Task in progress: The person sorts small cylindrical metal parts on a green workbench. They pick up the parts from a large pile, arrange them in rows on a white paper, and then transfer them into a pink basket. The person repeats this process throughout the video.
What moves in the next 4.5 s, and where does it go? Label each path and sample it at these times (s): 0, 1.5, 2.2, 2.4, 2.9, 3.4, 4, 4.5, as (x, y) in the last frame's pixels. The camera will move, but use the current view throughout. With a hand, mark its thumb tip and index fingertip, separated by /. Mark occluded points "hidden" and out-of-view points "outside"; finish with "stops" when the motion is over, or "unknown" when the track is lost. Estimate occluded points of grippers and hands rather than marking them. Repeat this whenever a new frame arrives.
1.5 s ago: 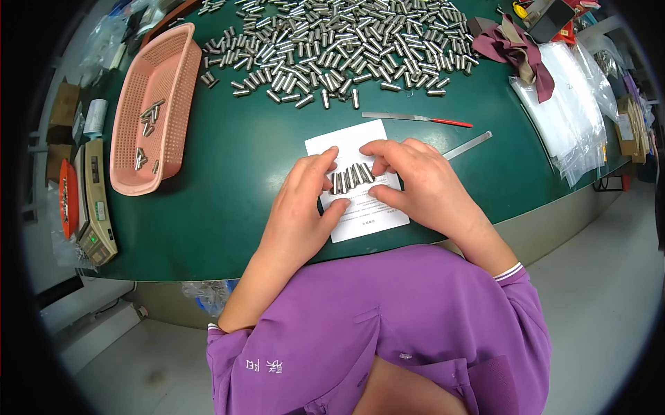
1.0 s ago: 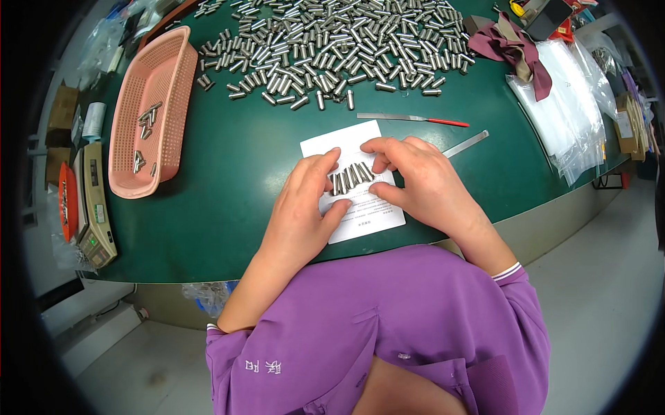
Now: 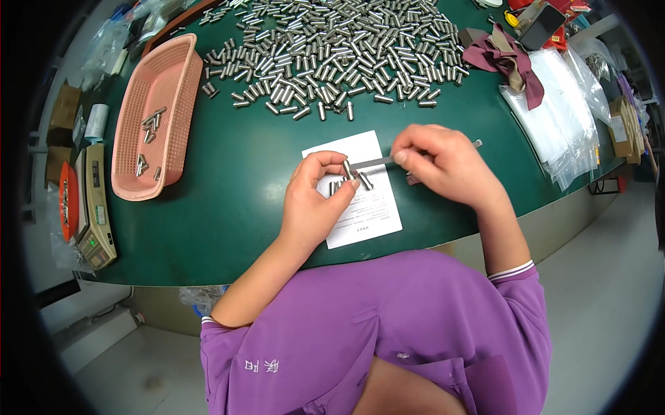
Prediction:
flat metal file with red handle: (390, 160) (356, 170) (354, 168) (390, 146) (352, 167) (378, 145) (370, 164) (360, 155)
small metal cylinder: (348, 170) (343, 172) (341, 171) (339, 172) (339, 171) (334, 171) (306, 154) (308, 162)
small metal cylinder: (365, 181) (365, 181) (365, 181) (365, 181) (365, 181) (365, 181) (366, 177) (346, 174)
left hand: (349, 182)/(339, 160) (350, 185)/(336, 163) (349, 186)/(334, 163) (345, 185)/(330, 163) (348, 185)/(332, 164) (338, 186)/(325, 161) (311, 165)/(298, 142) (346, 180)/(349, 165)
right hand: (400, 156)/(401, 154) (357, 172)/(370, 150) (354, 169)/(363, 147) (394, 143)/(403, 128) (352, 168)/(360, 148) (381, 148)/(391, 133) (377, 187)/(365, 164) (358, 189)/(347, 158)

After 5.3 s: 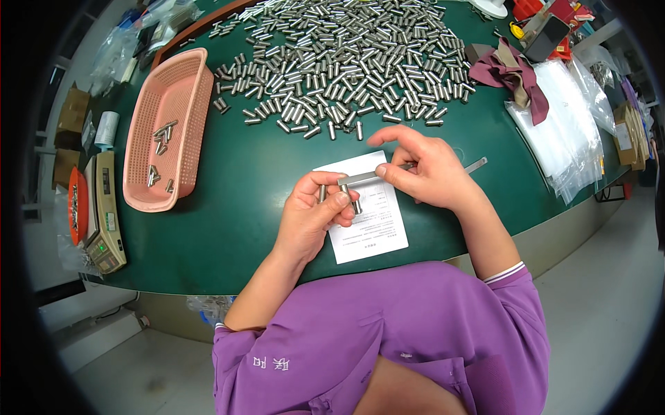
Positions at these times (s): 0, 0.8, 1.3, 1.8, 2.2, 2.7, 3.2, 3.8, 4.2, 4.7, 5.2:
flat metal file with red handle: (379, 173) (368, 180) (383, 168) (373, 177) (396, 142) (415, 142) stops
row of small metal cylinders: (356, 206) (356, 206) (356, 206) (356, 206) (356, 206) (356, 206) (356, 206) (357, 204) (359, 202) (361, 203) (374, 197)
small metal cylinder: (322, 193) (323, 195) (314, 195) (323, 195) (321, 187) (332, 189) (346, 183) hidden hidden hidden hidden
small metal cylinder: (344, 191) (347, 189) (338, 188) (346, 191) (337, 184) (338, 180) (354, 181) hidden hidden hidden hidden
left hand: (342, 192)/(341, 177) (347, 194)/(342, 180) (341, 194)/(334, 179) (346, 193)/(341, 178) (329, 186)/(339, 169) (309, 174)/(350, 157) (317, 189)/(342, 152) (345, 227)/(342, 175) (355, 222)/(351, 184) (359, 222)/(351, 179) (363, 226)/(352, 166)
right hand: (382, 174)/(377, 147) (371, 181)/(363, 148) (385, 169)/(378, 140) (372, 178)/(360, 145) (405, 145)/(406, 134) (357, 193)/(353, 163) (360, 187)/(343, 168) (379, 206)/(366, 185) (384, 207)/(368, 185) (391, 200)/(378, 192) (404, 189)/(390, 175)

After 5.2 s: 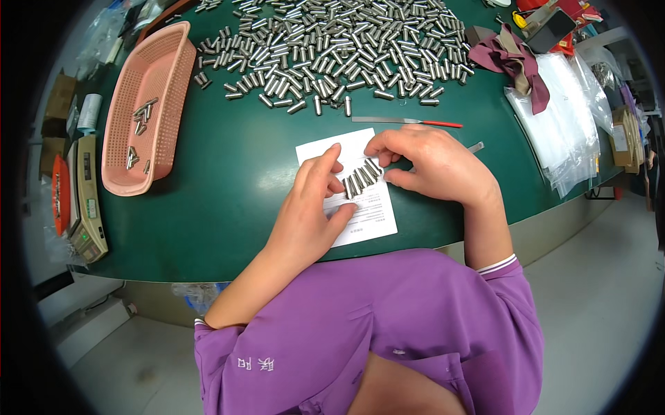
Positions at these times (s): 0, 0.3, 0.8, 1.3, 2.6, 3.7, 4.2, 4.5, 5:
row of small metal cylinders: (362, 178) (363, 177) (353, 183) (339, 185) (337, 188) (337, 184) (337, 185) (336, 185) (331, 188)
left hand: (349, 209)/(339, 143) (349, 210)/(339, 144) (328, 210)/(322, 149) (314, 209)/(310, 152) (324, 199)/(325, 164) (328, 198)/(326, 160) (326, 204)/(324, 166) (323, 204)/(319, 164) (316, 204)/(315, 153)
right hand: (395, 171)/(380, 155) (396, 168)/(379, 151) (389, 181)/(368, 161) (374, 190)/(356, 164) (351, 191)/(346, 171) (344, 198)/(337, 174) (352, 198)/(339, 168) (354, 195)/(341, 170) (346, 200)/(331, 175)

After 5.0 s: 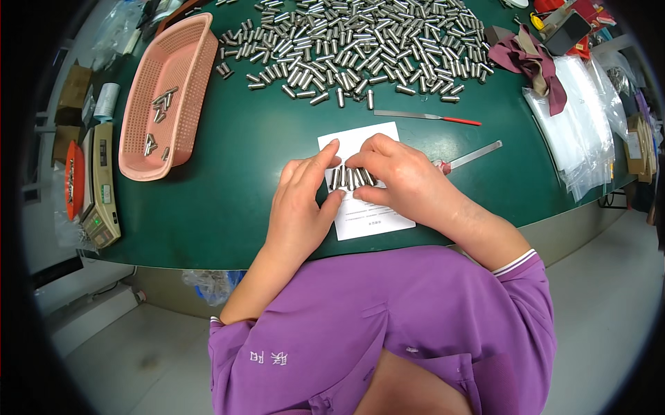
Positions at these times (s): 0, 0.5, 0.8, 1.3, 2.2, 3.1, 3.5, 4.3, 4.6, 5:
flat metal file with red handle: (428, 116) (428, 116) (428, 116) (428, 116) (416, 111) (359, 176) (355, 177) (370, 172) (386, 161) (381, 167)
row of small metal cylinders: (352, 178) (352, 178) (357, 176) (361, 176) stops
left hand: (335, 196)/(337, 144) (336, 197)/(337, 142) (341, 197)/(341, 143) (347, 197)/(346, 146) (337, 178)/(329, 152) (339, 181)/(329, 151) (341, 180)/(334, 152) (344, 183)/(335, 154) stops
right hand: (365, 193)/(352, 167) (370, 191)/(360, 164) (375, 189)/(365, 162) (378, 188)/(368, 160) (417, 123)/(422, 116) (371, 171)/(381, 154) (365, 174)/(375, 155) (375, 171)/(387, 152) (391, 161)/(403, 144) (380, 170)/(390, 151)

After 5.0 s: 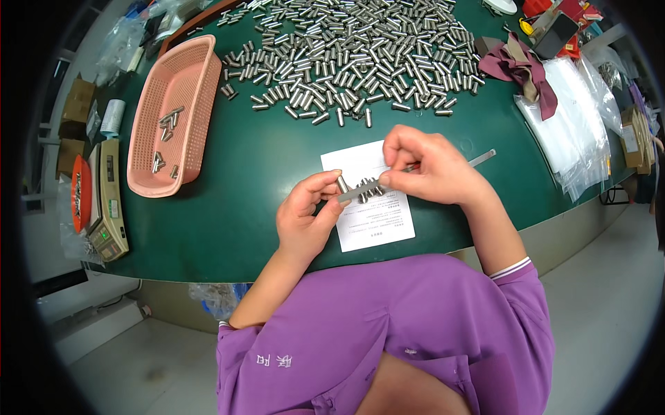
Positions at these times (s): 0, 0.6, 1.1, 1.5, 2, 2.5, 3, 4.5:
flat metal file with red handle: (380, 182) (407, 148) (422, 144) (422, 144) (422, 144) (422, 144) (422, 144) (407, 146)
row of small metal cylinders: (369, 192) (369, 192) (379, 186) (383, 184) (372, 188) (360, 190) (369, 189) (375, 184)
left hand: (346, 201)/(338, 173) (332, 210)/(333, 185) (359, 214)/(359, 171) (354, 211)/(353, 164) (342, 207)/(341, 164) (347, 211)/(345, 177) (359, 207)/(359, 180) (375, 193)/(372, 168)
right hand: (380, 184)/(389, 166) (410, 154)/(414, 142) (405, 188)/(391, 166) (418, 172)/(395, 158) (407, 182)/(386, 170) (382, 201)/(366, 177) (389, 197)/(378, 176) (416, 150)/(412, 134)

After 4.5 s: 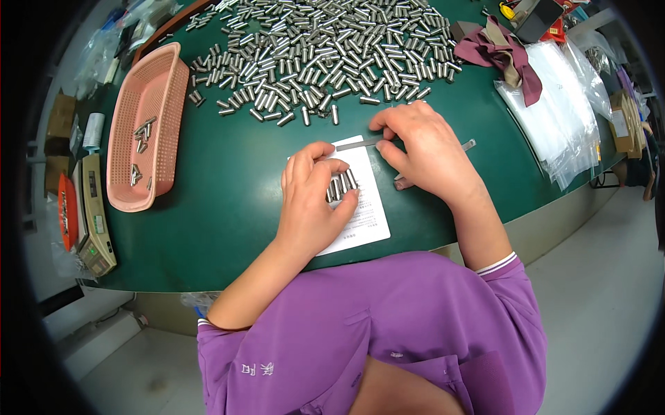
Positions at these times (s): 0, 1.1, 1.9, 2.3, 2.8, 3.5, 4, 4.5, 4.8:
flat metal file with red handle: (376, 142) (341, 177) (353, 163) (348, 164) (392, 129) (406, 125) stops
small metal cylinder: hidden (334, 172) (329, 173) (328, 172) (295, 181) hidden hidden hidden hidden
left hand: (347, 192)/(341, 168) (337, 189)/(325, 164) (333, 190)/(320, 166) (333, 189)/(321, 165) (290, 195)/(284, 172) (326, 206)/(326, 179) (331, 203)/(328, 181) (337, 206)/(330, 180) (337, 209)/(331, 170)
right hand: (388, 145)/(382, 128) (354, 171)/(360, 151) (365, 159)/(369, 145) (349, 166)/(356, 148) (397, 127)/(400, 121) (358, 193)/(350, 171) (353, 192)/(346, 173) (355, 196)/(351, 179) (356, 199)/(352, 182)

